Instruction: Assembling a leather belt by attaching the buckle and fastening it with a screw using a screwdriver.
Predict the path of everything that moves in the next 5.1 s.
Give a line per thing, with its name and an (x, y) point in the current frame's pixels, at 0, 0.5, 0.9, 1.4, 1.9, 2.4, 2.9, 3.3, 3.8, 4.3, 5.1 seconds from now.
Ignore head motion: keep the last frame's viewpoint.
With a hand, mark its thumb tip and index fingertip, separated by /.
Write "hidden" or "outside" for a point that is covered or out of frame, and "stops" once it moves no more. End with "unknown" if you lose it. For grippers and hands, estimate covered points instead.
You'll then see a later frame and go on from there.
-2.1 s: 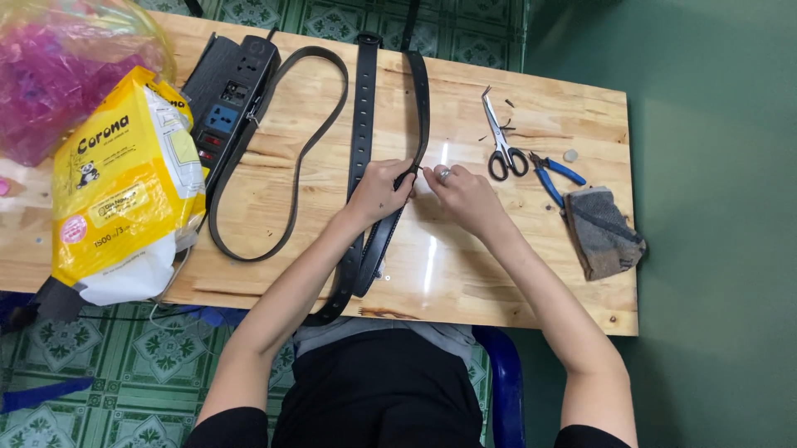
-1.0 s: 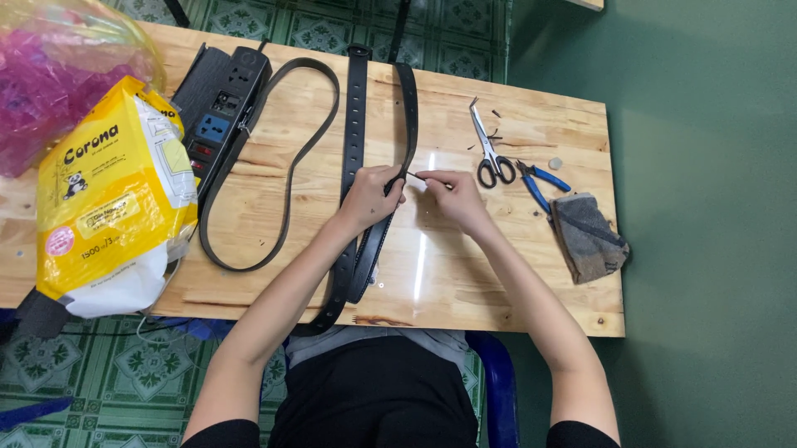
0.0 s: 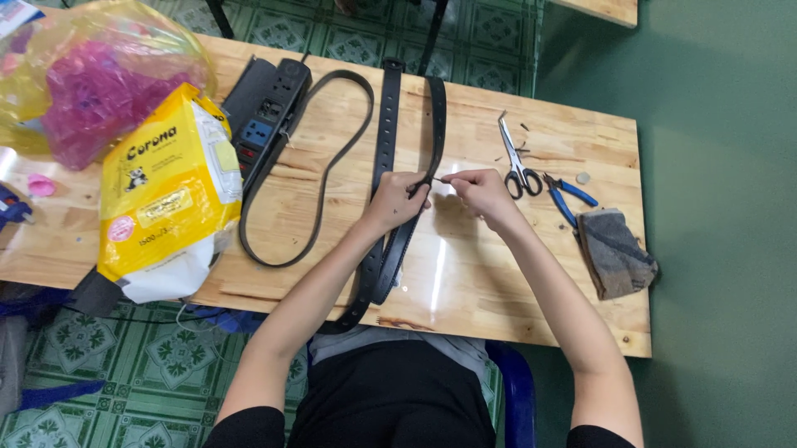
small green-handled screwdriver: (451, 183) (464, 187) (470, 185) (467, 191) (461, 197) (456, 197) (454, 194) (455, 198) (455, 200) (460, 202) (454, 198)
left hand: (427, 186)/(435, 190) (430, 171)/(437, 164) (437, 170)/(445, 170) (439, 176)/(436, 166) (429, 180)/(437, 173) (432, 182)/(439, 174) (430, 184)/(439, 169) (432, 186)/(439, 171) (430, 186)/(439, 171) (432, 187)/(440, 171) (436, 190)/(444, 175)
right hand: (455, 184)/(445, 179) (457, 188)/(446, 177) (467, 186)/(457, 177) (461, 192)/(450, 183) (460, 197)/(451, 189) (453, 199)/(446, 191) (455, 199)/(449, 192) (455, 197)/(446, 188) (449, 202)/(440, 192) (449, 202)/(450, 194) (456, 197)/(448, 197)

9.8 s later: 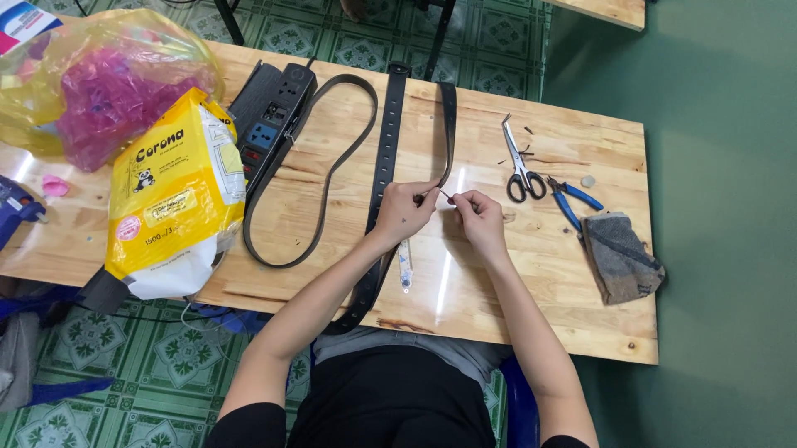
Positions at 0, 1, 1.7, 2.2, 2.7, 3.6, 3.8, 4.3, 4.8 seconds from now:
plain black leather belt strap: (441, 183) (438, 184) (437, 183) (439, 181) (439, 182) (420, 190) (416, 191) (420, 192) (438, 195)
small green-handled screwdriver: (453, 202) (452, 201) (456, 205) (461, 204) (452, 202) (468, 195) (471, 196) (471, 202) (469, 211)
left hand: (433, 190)/(441, 177) (434, 190)/(439, 182) (433, 190)/(439, 179) (433, 190)/(441, 179) (432, 191)/(439, 181) (433, 175)/(432, 171) (414, 153)/(431, 169) (424, 159)/(437, 173) (440, 183)/(443, 195)
right hand: (457, 196)/(450, 203) (452, 200)/(445, 203) (447, 198)/(446, 199) (451, 200)/(453, 198) (453, 198)/(446, 201) (464, 188)/(458, 183) (466, 188)/(459, 182) (465, 196)/(461, 188) (459, 202)/(460, 198)

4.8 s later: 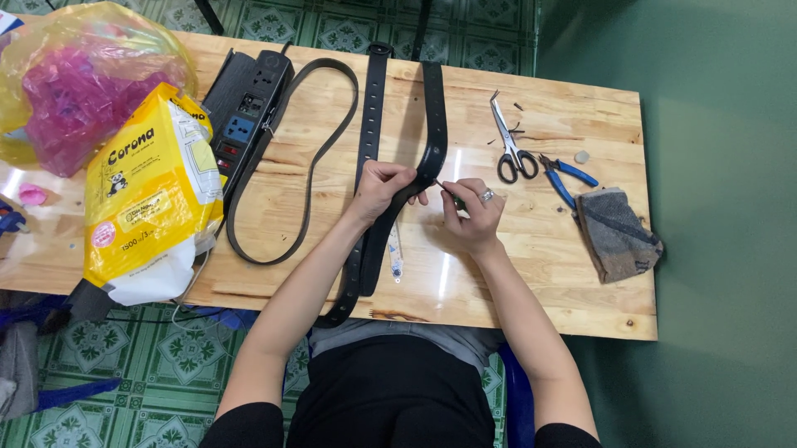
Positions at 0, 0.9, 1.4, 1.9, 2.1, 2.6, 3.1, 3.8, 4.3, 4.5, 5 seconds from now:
plain black leather belt strap: (421, 182) (426, 184) (430, 183) (434, 182) (438, 183) (436, 184) (429, 179) (433, 181) stops
small green-handled screwdriver: (453, 197) (443, 201) (460, 198) (456, 197) (457, 198) (458, 194) (490, 172) (450, 196) hidden hidden hidden
left hand: (422, 169)/(426, 181) (428, 173)/(432, 176) (429, 174)/(434, 179) (435, 177)/(438, 182) (436, 179)/(440, 185) (435, 175)/(439, 181) (427, 167)/(432, 174) (434, 171)/(439, 178) (433, 173)/(438, 178) stops
right hand: (443, 188)/(444, 184) (435, 191)/(435, 192) (449, 189)/(447, 184) (442, 180)/(439, 180) (441, 181)/(441, 182) (450, 183)/(449, 185) (482, 159)/(485, 166) (440, 181)/(435, 173) (437, 181)/(437, 183) (439, 182)/(439, 185) (443, 184)/(436, 184)

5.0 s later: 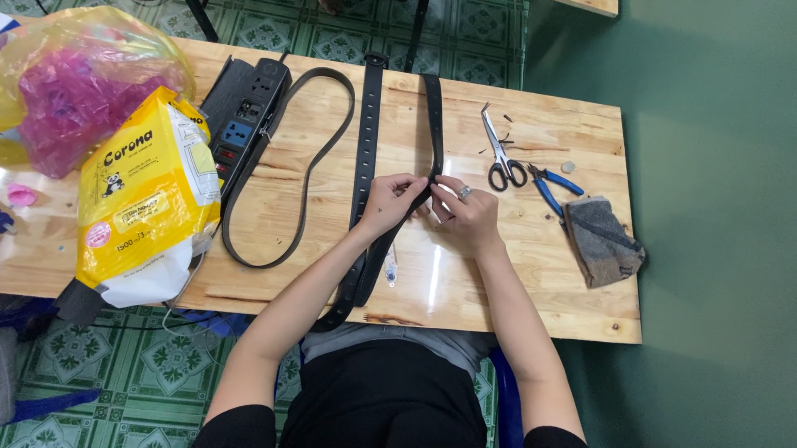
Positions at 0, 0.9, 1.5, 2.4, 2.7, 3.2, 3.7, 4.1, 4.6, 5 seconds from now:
plain black leather belt strap: (431, 184) (431, 188) (440, 194) (424, 182) (425, 182) (422, 180) (418, 171) stops
left hand: (425, 184)/(431, 187) (429, 187)/(433, 195) (434, 193)/(436, 204) (423, 173)/(430, 176) (423, 175)/(428, 179) (419, 177)/(424, 177) (418, 175)/(416, 167) stops
right hand: (439, 191)/(432, 191) (438, 190)/(438, 192) (455, 181)/(455, 180) (444, 184)/(439, 181) (445, 186)/(439, 183) (446, 186)/(434, 180) (439, 189)/(434, 189) (435, 190)/(438, 184) (433, 189)/(433, 185) (430, 195)/(435, 197)

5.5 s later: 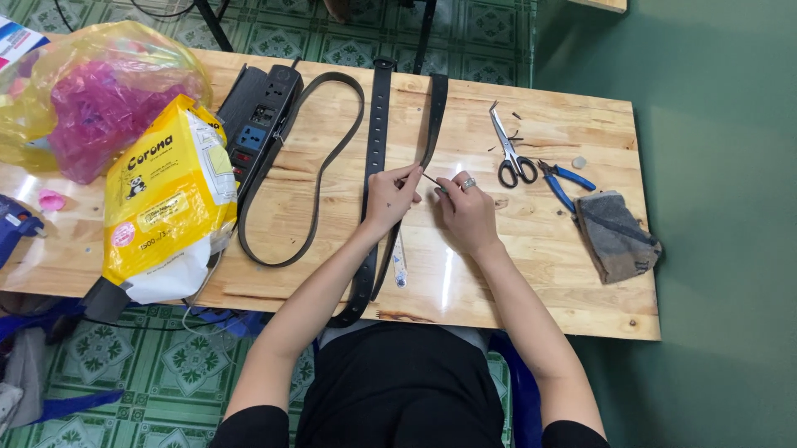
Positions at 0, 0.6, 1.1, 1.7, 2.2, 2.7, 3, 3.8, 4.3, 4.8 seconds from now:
left hand: (420, 172)/(421, 162) (424, 178)/(426, 166) (424, 174)/(430, 163) (424, 172)/(428, 163) (424, 170)/(431, 163) (422, 175)/(430, 165) (423, 177)/(430, 167) (426, 182)/(431, 168) (423, 176)/(432, 169) (421, 189)/(429, 170)

